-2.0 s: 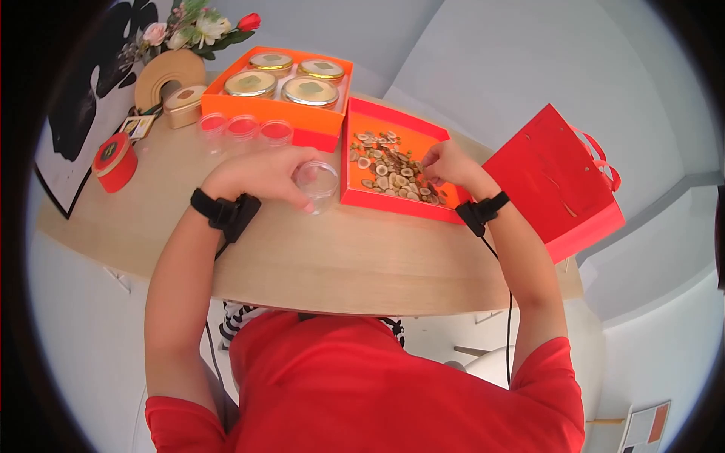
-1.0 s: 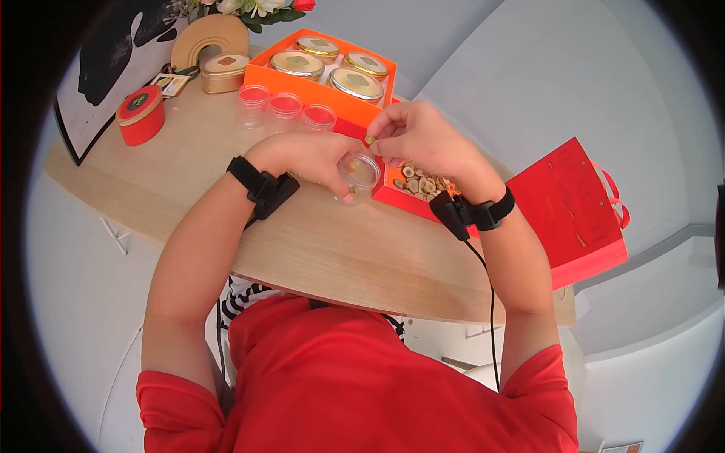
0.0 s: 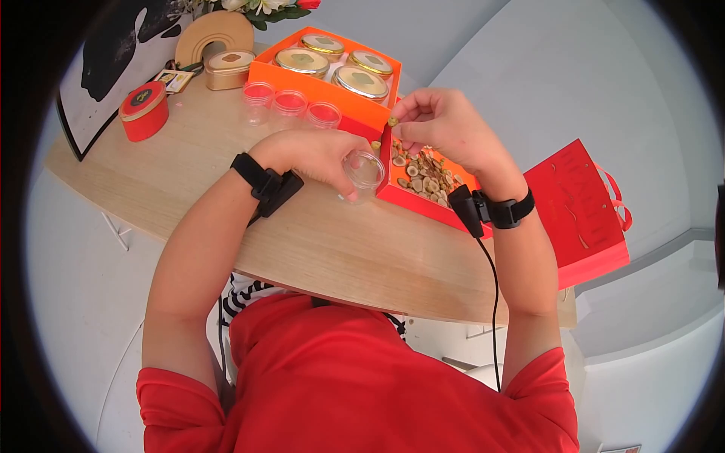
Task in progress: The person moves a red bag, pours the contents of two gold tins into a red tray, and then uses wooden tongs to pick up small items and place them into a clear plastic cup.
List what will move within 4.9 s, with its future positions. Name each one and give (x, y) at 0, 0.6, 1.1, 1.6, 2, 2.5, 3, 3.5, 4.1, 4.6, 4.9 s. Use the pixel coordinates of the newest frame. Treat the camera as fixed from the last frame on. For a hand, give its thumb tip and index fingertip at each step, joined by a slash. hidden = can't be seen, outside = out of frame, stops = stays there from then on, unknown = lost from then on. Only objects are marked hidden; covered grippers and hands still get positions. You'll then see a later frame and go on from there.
small green herb pellet: (392, 121) (393, 122) (395, 121) (399, 119) (404, 114) (399, 122) (390, 142) (379, 145) (370, 160) stops
left hand: (349, 200)/(364, 155) (371, 172)/(369, 149) (369, 165)/(364, 160) (365, 169)/(366, 163) (365, 171)/(365, 164) (369, 164)/(370, 159) (371, 164)/(370, 161) (371, 160)/(366, 158) (361, 153)/(364, 151) (361, 162)/(363, 156) (361, 162)/(363, 156)
right hand: (396, 129)/(398, 123) (399, 130)/(400, 124) (399, 128)/(401, 121) (403, 127)/(404, 121) (407, 121)/(409, 116) (403, 131)/(403, 123) (395, 146)/(393, 141) (383, 153)/(382, 147) (376, 164)/(375, 162) stops

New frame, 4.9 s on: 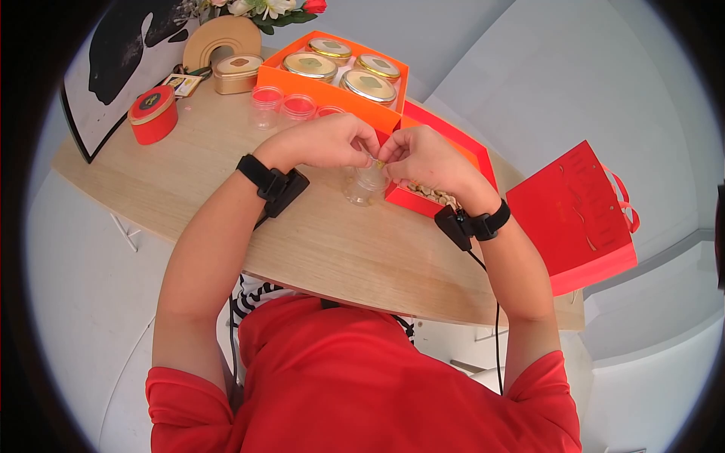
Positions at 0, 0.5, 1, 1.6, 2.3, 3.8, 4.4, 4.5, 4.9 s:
wooden tongs: hidden hidden hidden hidden hidden (515, 140) (491, 147) (483, 151) (478, 167)
left hand: (369, 165)/(371, 159) (369, 165)/(371, 159) (371, 154)/(374, 151) (369, 185)/(379, 155) (359, 185)/(375, 153) (360, 196)/(375, 160) (356, 192)/(372, 155) stops
right hand: (387, 171)/(387, 167) (385, 167)/(382, 164) (388, 157)/(385, 155) (543, 187)/(541, 198) (499, 212)/(505, 207) (518, 138)/(508, 133) (493, 140)/(487, 143) (484, 145)/(479, 147) (461, 170)/(467, 172)

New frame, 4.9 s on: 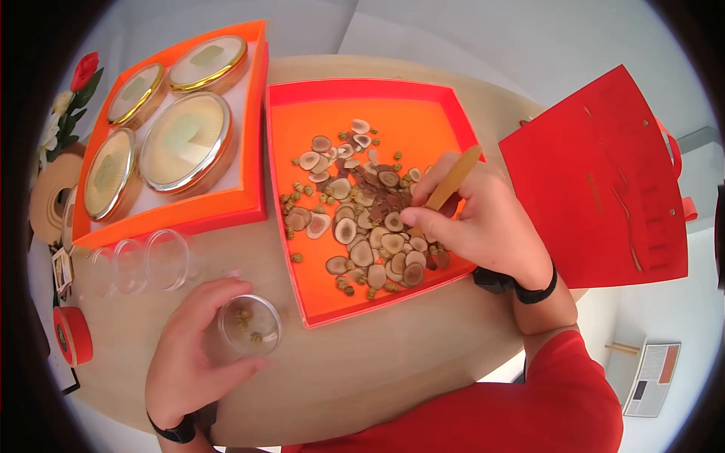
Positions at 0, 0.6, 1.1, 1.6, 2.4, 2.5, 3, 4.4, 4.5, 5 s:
clear plastic cup: (248, 326) (250, 333) (250, 328) (261, 323) (259, 335) (262, 337) (265, 334) (275, 338) stops
wooden tongs: (446, 189) (467, 198) (473, 195) (314, 345) (430, 247) (428, 251) (410, 252) (412, 275) (409, 275) (396, 280)
small green herb pellet: hidden hidden (405, 218) (246, 335) hidden hidden hidden hidden hidden hidden
left hand: (255, 368)/(246, 293) (249, 376)/(244, 293) (254, 368)/(243, 289) (258, 367)/(243, 290) (257, 375)/(252, 296) (257, 374)/(252, 296) (259, 373)/(251, 295) (273, 378)/(264, 300) stops
right hand: (413, 214)/(427, 205) (422, 215)/(430, 202) (427, 212)/(431, 197) (291, 393)/(284, 332) (370, 292)/(373, 244) (368, 292)/(370, 248) (358, 289)/(358, 250) (358, 315)/(355, 274) (357, 310)/(352, 275) (353, 309)/(347, 275)

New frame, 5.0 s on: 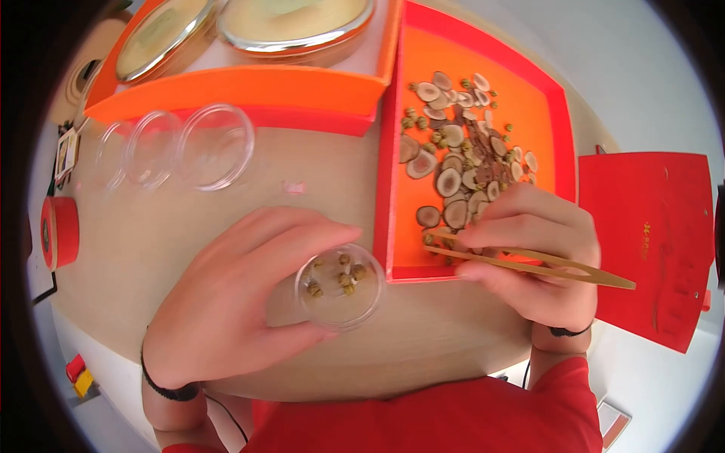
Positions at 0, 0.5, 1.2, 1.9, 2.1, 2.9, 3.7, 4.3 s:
wooden tongs: (528, 262) (483, 345) (539, 270) (533, 315) (483, 370) (567, 257) (550, 261) (484, 373)
small green herb pellet: (433, 248) (433, 248) (433, 248) (423, 283) (372, 323) hidden hidden hidden
small green herb pellet: hidden hidden hidden hidden hidden (489, 251) (481, 253) (368, 335)
right hand: (461, 277)/(475, 238) (411, 374)/(422, 323) (474, 296)/(481, 245) (470, 363)/(496, 305) (431, 399)/(445, 361) (500, 275)/(511, 233) (496, 280)/(506, 244) (432, 408)/(450, 369)

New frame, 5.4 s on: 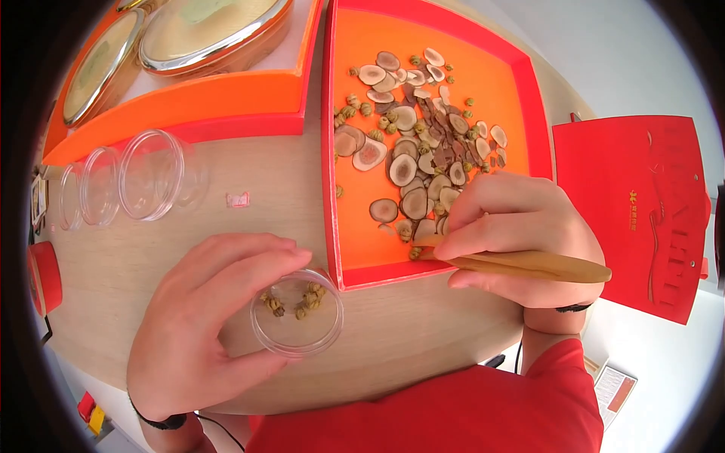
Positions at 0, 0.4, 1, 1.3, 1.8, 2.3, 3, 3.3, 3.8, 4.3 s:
wooden tongs: (513, 262) (516, 261) (434, 370) (490, 327) (569, 241) (550, 226) (540, 294) (451, 372) (528, 285) (508, 255)
small green herb pellet: hidden hidden hidden hidden (452, 205) (452, 205) (403, 277) (316, 341) hidden hidden
left hand: (282, 360)/(299, 262) (284, 361)/(299, 263) (288, 365)/(305, 276) (291, 366)/(305, 274) (294, 364)/(309, 267) unknown
right hand: (455, 293)/(451, 253) (452, 292)/(453, 249) (384, 392)/(380, 372) (425, 370)/(441, 314) (500, 267)/(510, 211) (477, 237)/(490, 203) (470, 337)/(486, 301) (391, 404)/(389, 372) (450, 330)/(474, 263) (433, 280)/(449, 230)

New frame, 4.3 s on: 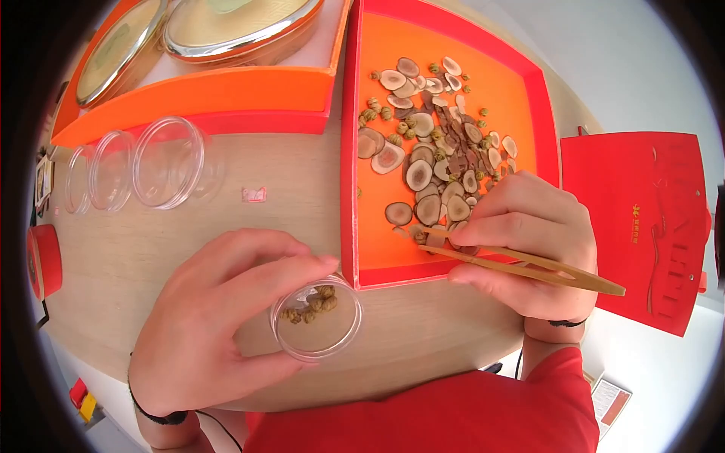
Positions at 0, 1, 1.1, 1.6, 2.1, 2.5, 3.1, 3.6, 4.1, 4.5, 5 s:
clear plastic cup: (315, 315) (306, 306) (302, 303) (302, 295) (302, 297) (305, 300) (305, 302) (305, 299) stops
wooden tongs: (519, 260) (482, 284) (483, 277) (509, 289) (485, 304) (489, 215) (476, 228) (476, 221) (463, 334) (538, 177) (560, 145)
small green herb pellet: (419, 237) (419, 237) (419, 237) (383, 253) hidden hidden hidden hidden hidden hidden hidden
small green herb pellet: (359, 191) (359, 191) (359, 191) (359, 191) (359, 191) (359, 191) (359, 191) (362, 190) (320, 304) hidden hidden
left hand: (299, 363)/(323, 272) (288, 352)/(312, 262) (285, 350)/(308, 256) (287, 346)/(300, 243) (287, 341)/(297, 247) (295, 344)/(311, 250) (287, 350)/(308, 250) (291, 349)/(309, 248) (291, 341)/(300, 243) (291, 341)/(302, 243) (295, 344)/(307, 247)
right hand: (447, 283)/(464, 235) (402, 309)/(407, 254) (399, 303)/(402, 250) (418, 323)/(431, 256) (401, 354)/(418, 269) (407, 234)/(413, 183) (410, 251)/(413, 186) (425, 243)/(435, 196) (461, 396)/(480, 327) (536, 223)/(544, 163) (531, 149)/(538, 129)

